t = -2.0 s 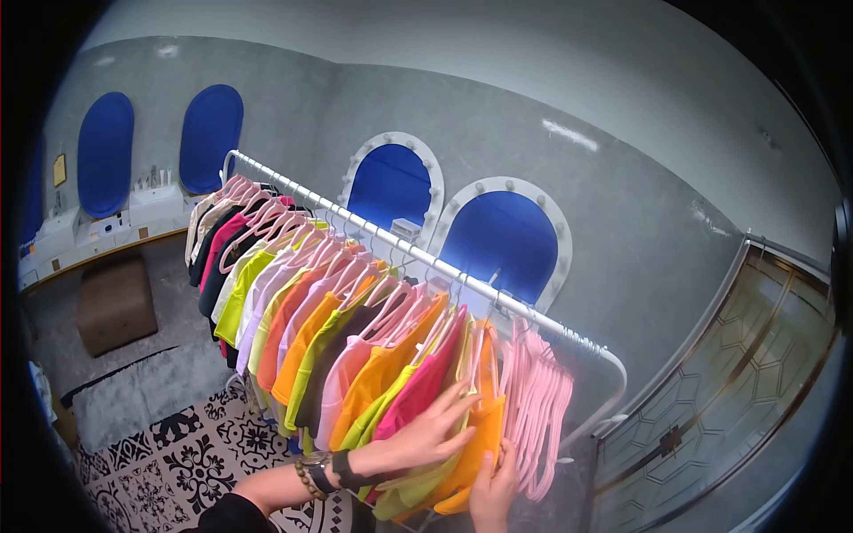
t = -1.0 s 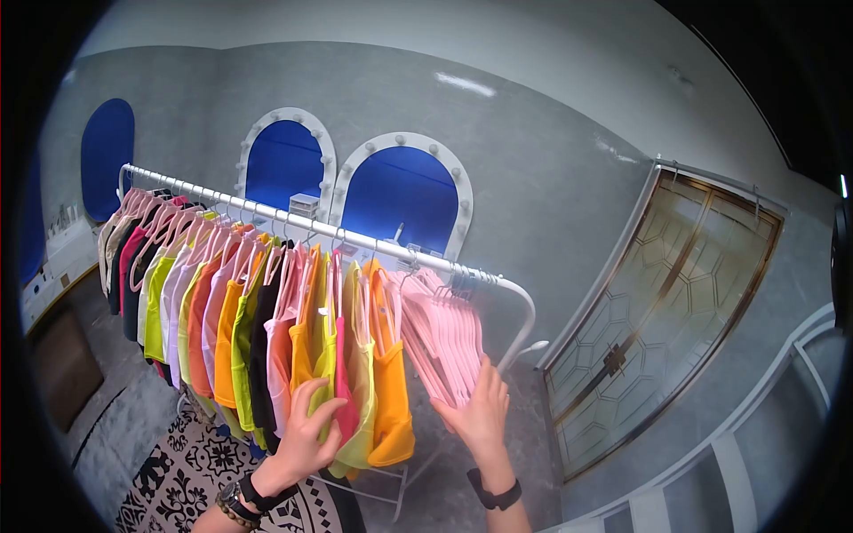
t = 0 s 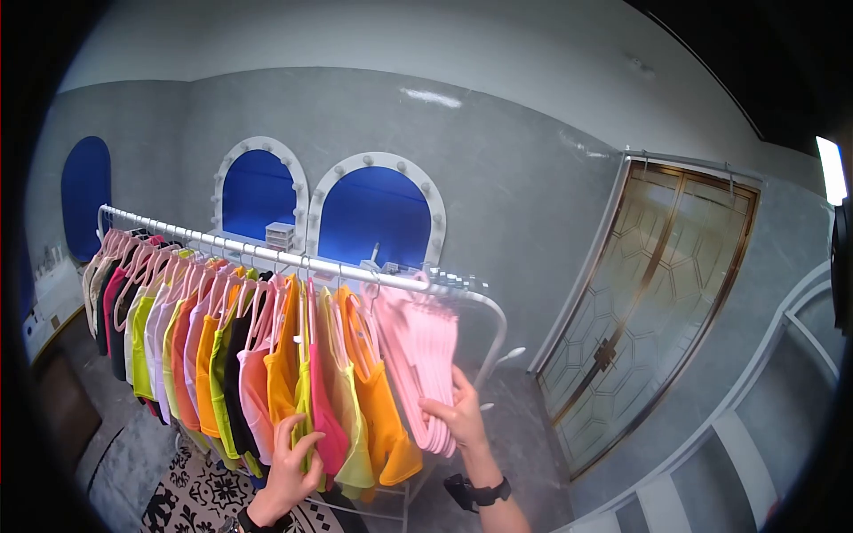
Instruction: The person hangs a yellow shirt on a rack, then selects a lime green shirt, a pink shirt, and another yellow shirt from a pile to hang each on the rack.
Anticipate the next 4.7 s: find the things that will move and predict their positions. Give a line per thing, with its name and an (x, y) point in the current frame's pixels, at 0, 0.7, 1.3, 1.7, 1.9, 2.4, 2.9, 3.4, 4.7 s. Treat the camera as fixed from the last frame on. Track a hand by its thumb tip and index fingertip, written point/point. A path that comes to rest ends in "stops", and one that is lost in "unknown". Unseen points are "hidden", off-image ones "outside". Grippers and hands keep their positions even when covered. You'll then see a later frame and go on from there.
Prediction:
bunch of pink hangers: (420, 357) (457, 384) (462, 388) (464, 387) (463, 388) (465, 381) (467, 380) (472, 375) (465, 390)
right hand: (419, 402)/(430, 367) (475, 418)/(479, 397) (486, 422)/(480, 402) (496, 420)/(490, 401) (502, 421)/(493, 408) (506, 426)/(492, 414) (501, 422)/(485, 417) (498, 415)/(485, 400) (485, 430)/(471, 429)

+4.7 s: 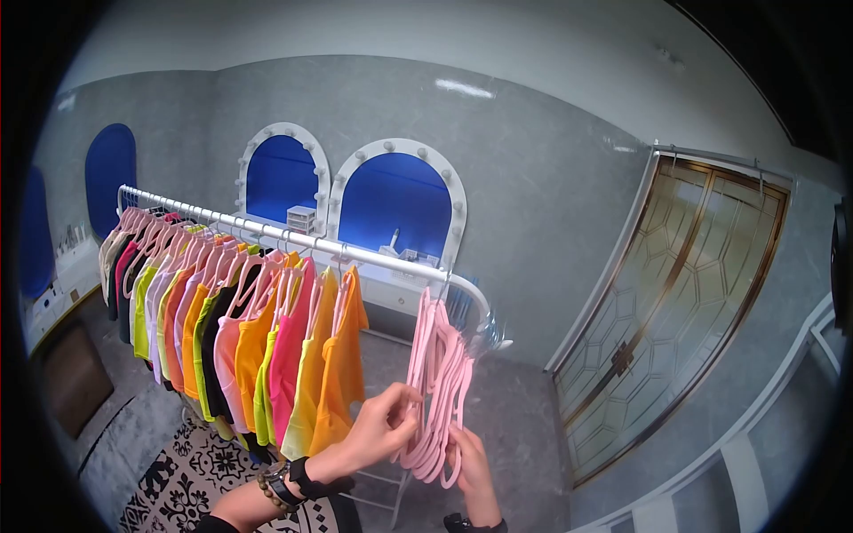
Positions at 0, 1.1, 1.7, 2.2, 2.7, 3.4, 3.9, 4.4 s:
left hand: (413, 413)/(415, 400) outside unknown
right hand: (453, 426)/(440, 422) outside/(396, 531) unknown

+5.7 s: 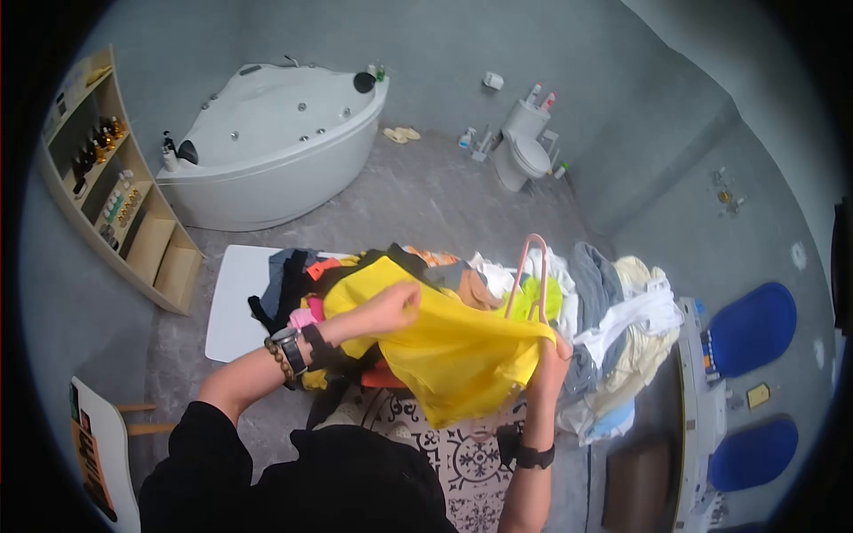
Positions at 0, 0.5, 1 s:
single pink hanger: (530, 293) (565, 401) (579, 401)
yellow shirt: (446, 344) (486, 360) (477, 328)
left hand: (412, 310)/(410, 302) (448, 366)/(463, 358) (437, 241)/(443, 245)
right hand: (541, 333)/(532, 330) (611, 381)/(604, 369) (605, 391)/(596, 403)

